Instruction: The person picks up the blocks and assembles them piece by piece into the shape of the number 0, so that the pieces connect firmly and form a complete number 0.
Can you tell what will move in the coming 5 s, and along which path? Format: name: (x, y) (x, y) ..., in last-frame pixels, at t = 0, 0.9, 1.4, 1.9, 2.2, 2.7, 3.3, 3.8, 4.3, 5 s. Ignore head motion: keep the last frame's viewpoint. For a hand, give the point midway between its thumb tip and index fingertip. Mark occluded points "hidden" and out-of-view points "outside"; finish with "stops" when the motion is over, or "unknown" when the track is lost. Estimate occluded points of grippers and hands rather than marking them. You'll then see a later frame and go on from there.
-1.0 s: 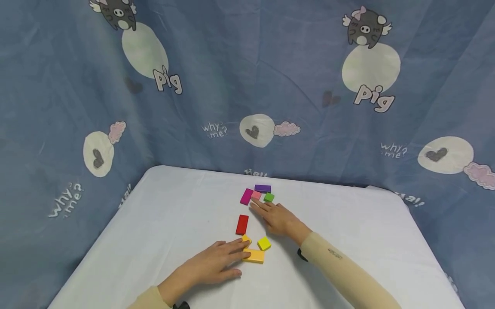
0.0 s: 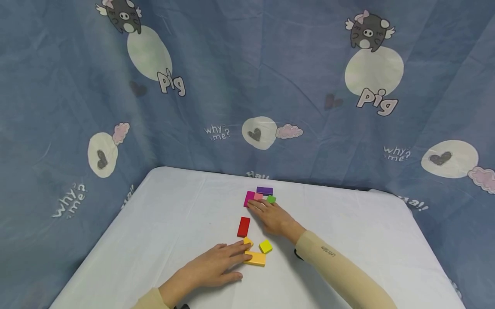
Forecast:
magenta rectangular block: (250, 199) (251, 201) (254, 203) (256, 206) (258, 211) (259, 214) (261, 216) (264, 217) (265, 218) (267, 221)
right hand: (247, 214) (246, 215) (246, 214) (251, 214) (251, 216) (252, 216) (254, 217) (256, 220) (258, 221) (260, 223)

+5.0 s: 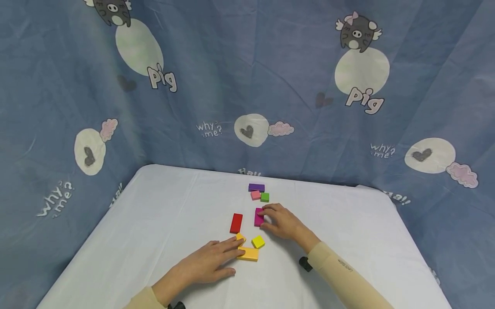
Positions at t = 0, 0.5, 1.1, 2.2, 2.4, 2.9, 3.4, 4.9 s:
magenta rectangular block: (259, 217) (261, 220) (262, 223) (263, 225) stops
right hand: (252, 219) (254, 222) (256, 226) (257, 229) (257, 229) (257, 229) (256, 225) (259, 204)

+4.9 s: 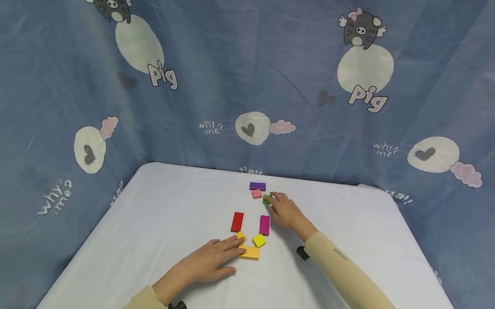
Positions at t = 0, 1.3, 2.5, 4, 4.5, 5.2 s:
green square block: (267, 199) (264, 204) (262, 209) stops
right hand: (260, 202) (258, 202) (256, 206) (259, 207) (250, 253) (247, 263)

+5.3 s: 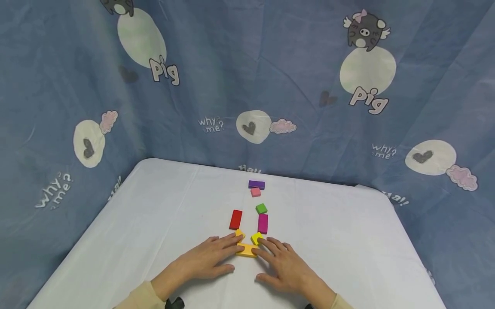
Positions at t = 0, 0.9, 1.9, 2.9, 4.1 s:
left hand: (232, 258) (223, 218) (227, 207) (235, 199) (244, 194)

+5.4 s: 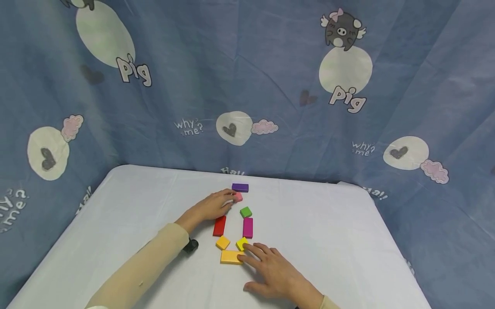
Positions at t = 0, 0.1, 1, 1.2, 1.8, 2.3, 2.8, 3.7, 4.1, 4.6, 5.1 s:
pink square block: (237, 197) (237, 197) (235, 201) (235, 201) (234, 202) (233, 202) (232, 203) (229, 206) (227, 207) stops
left hand: (229, 202) (229, 202) (229, 204) (231, 203) (229, 204) (230, 203) (229, 204) (225, 206) (223, 208) stops

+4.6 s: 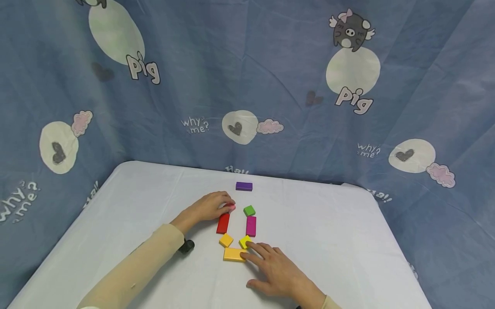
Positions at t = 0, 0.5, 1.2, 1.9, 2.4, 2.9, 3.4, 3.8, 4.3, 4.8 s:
left hand: (227, 207) (227, 208) (227, 209) (228, 210) (228, 201) (231, 194) stops

